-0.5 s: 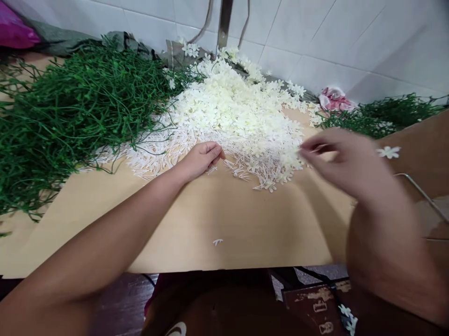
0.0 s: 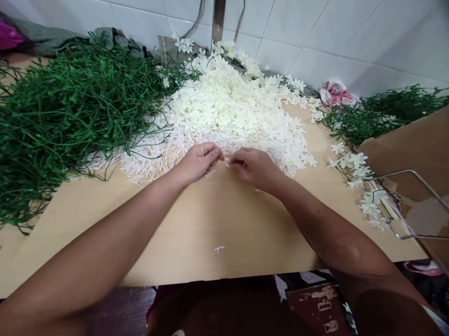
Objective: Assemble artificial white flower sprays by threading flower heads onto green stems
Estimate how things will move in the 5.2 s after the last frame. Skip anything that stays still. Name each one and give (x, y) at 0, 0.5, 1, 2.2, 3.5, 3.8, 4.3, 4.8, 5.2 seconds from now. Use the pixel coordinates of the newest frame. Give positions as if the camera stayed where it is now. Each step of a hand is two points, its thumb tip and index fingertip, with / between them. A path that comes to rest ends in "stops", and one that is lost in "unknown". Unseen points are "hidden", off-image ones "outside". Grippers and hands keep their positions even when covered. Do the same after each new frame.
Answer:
white flower head: hidden hidden hidden (214, 177) (212, 152) stops
small white plastic stamen: (227, 161) (235, 141) hidden (226, 137) (214, 147) (214, 146) hidden hidden hidden
left hand: (224, 149)/(222, 160) (223, 150)/(222, 152) (223, 151)/(223, 153) (210, 145)/(210, 139) (211, 152)/(209, 154) (214, 155)/(210, 150) (210, 156)/(212, 148) (209, 156)/(217, 138) (203, 146)/(211, 137)
right hand: (234, 164)/(231, 168) (235, 142)/(240, 141) (235, 139)/(229, 136) (226, 140)/(226, 141) (215, 151)/(219, 154) (217, 150)/(219, 155) (215, 153)/(216, 157) (215, 153)/(217, 155) (215, 152)/(217, 149)

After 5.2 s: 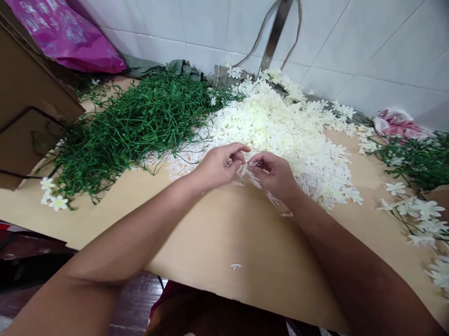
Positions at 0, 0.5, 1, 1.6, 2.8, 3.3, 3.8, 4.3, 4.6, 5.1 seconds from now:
thin green branched stem: hidden hidden (243, 143) (263, 151) (233, 174) (234, 178) (232, 177) (231, 179) (229, 181) (232, 185)
white flower head: (244, 168) (253, 162) (265, 154) (292, 139) (265, 154) (260, 157) (257, 157) (253, 161) (251, 165) (251, 166)
left hand: (238, 160)/(247, 152) (205, 133)/(204, 138) (232, 149)/(230, 154) (218, 135)/(217, 139) (254, 148)/(240, 160) (261, 153)/(243, 169) (264, 157)/(241, 172) (266, 160)/(242, 172) (262, 165)/(240, 174) (256, 168)/(242, 176)
right hand: (248, 167)/(250, 165) (251, 164)/(258, 164) (263, 157)/(267, 155) (287, 141)/(291, 142) (266, 152)/(266, 153) (263, 156)/(262, 160) (259, 159)/(263, 163) (253, 168)/(260, 166) (251, 167)/(256, 170) (249, 173)/(257, 170)

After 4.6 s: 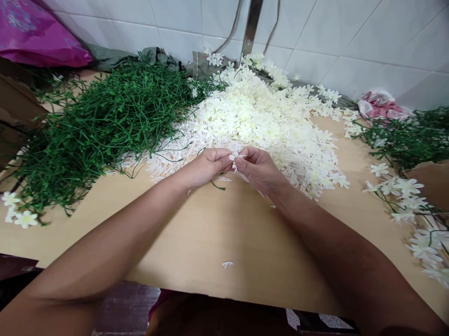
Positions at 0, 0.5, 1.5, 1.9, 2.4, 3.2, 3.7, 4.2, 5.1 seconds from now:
thin green branched stem: (213, 179) (217, 183) (215, 179) (215, 177) (213, 176) (217, 172) (225, 157) (221, 161) (216, 174)
left hand: (245, 159)/(224, 170) (241, 162)/(228, 171) (240, 154)/(229, 167) (241, 152)/(226, 165) (240, 155)/(227, 167) (236, 154)/(227, 155) (232, 160)/(226, 164) (234, 157)/(229, 161) (233, 158)/(223, 168)

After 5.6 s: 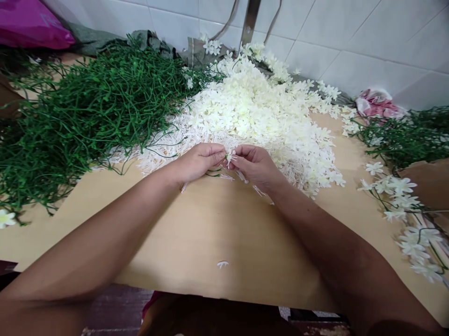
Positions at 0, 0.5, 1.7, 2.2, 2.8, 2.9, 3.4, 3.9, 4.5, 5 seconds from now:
thin green branched stem: (210, 173) (214, 175) (212, 165) (211, 170) (218, 174) (218, 173) (216, 177) (222, 167) (216, 167) (211, 166)
white flower head: (229, 156) (229, 159) (244, 157) (240, 177) (244, 184) (242, 181) (236, 186) (241, 170) (234, 171) (230, 171)
white flower head: hidden hidden hidden hidden hidden hidden hidden (236, 138) (229, 140) (224, 138)
small white plastic stamen: hidden hidden hidden (248, 176) (249, 182) (248, 180) (242, 185) hidden hidden hidden
small white plastic stamen: hidden hidden hidden hidden (261, 136) (262, 135) (252, 132) (243, 130) (236, 134) (232, 133)
left hand: (237, 157)/(219, 166) (228, 161)/(216, 169) (218, 138)/(221, 137) (217, 132)/(220, 146) (228, 157)/(230, 160) (228, 157)/(230, 160) (228, 159)/(229, 167) (230, 148)/(226, 145) (224, 142)/(220, 148) (223, 143)/(213, 148)
right hand: (227, 159)/(233, 162) (228, 161)/(231, 164) (247, 160)/(245, 159) (232, 177)/(232, 179) (257, 133)/(266, 135) (259, 134)/(266, 133) (253, 132)/(246, 130) (245, 133)/(246, 137) (234, 137)/(238, 138) (229, 139)/(233, 137)

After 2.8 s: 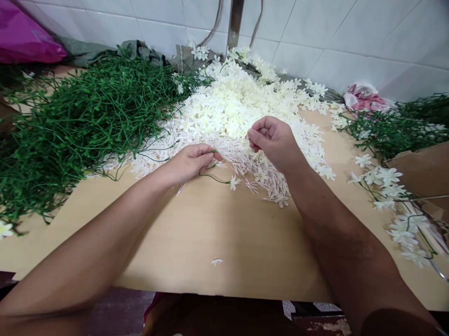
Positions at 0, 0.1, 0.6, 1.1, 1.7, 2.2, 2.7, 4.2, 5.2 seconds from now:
thin green branched stem: (209, 175) (209, 174) (208, 178) (213, 168) (206, 168) (202, 167) (203, 169) (203, 170) (211, 166)
white flower head: (234, 183) (233, 181) (228, 186) (231, 170) (224, 171) (221, 172) (222, 173) (222, 174) (232, 168)
white flower head: hidden hidden hidden (225, 139) (217, 141) (212, 140) (211, 140) (212, 145) (219, 140)
small white plastic stamen: (248, 136) (249, 135) (240, 133) (231, 131) (223, 135) (220, 135) (215, 136) (214, 141) (221, 136)
left hand: (218, 158)/(221, 161) (217, 158)/(220, 160) (218, 160)/(221, 167) (219, 149)/(216, 146) (212, 144)/(210, 150) (212, 144)/(202, 150) (215, 147)/(208, 152) (217, 147)/(210, 153) (212, 145)/(220, 149)
right hand: (244, 133)/(252, 135) (247, 134)/(253, 133) (242, 132)/(236, 131) (233, 134)/(234, 137) (222, 138)/(226, 140) (217, 140)/(220, 139) (218, 140)/(219, 140) (216, 141)/(217, 145) (217, 140)/(224, 139)

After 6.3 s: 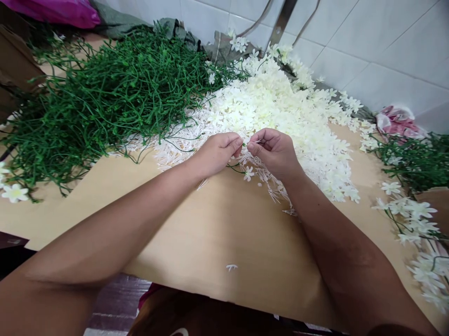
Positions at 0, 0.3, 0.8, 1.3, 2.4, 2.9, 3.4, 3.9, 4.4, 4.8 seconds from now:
white flower head: (248, 174) (249, 174) (251, 178) (252, 185) (261, 179) (249, 172) stops
left hand: (244, 140)/(236, 156) (243, 141)/(235, 155) (242, 146)/(235, 158) (242, 151)/(236, 160) (255, 140)/(244, 156) (248, 142)/(239, 146) (244, 147)/(244, 149) (243, 146)/(243, 149) (243, 150)/(244, 153) (243, 142)/(241, 156)
right hand: (242, 149)/(251, 146) (244, 144)/(247, 147) (243, 145)/(246, 149) (241, 152)/(247, 152) (254, 144)/(255, 144) (244, 145)/(251, 142) (246, 146)/(249, 141) (246, 147)/(250, 148) (246, 149)/(253, 149) (251, 146)/(257, 147)

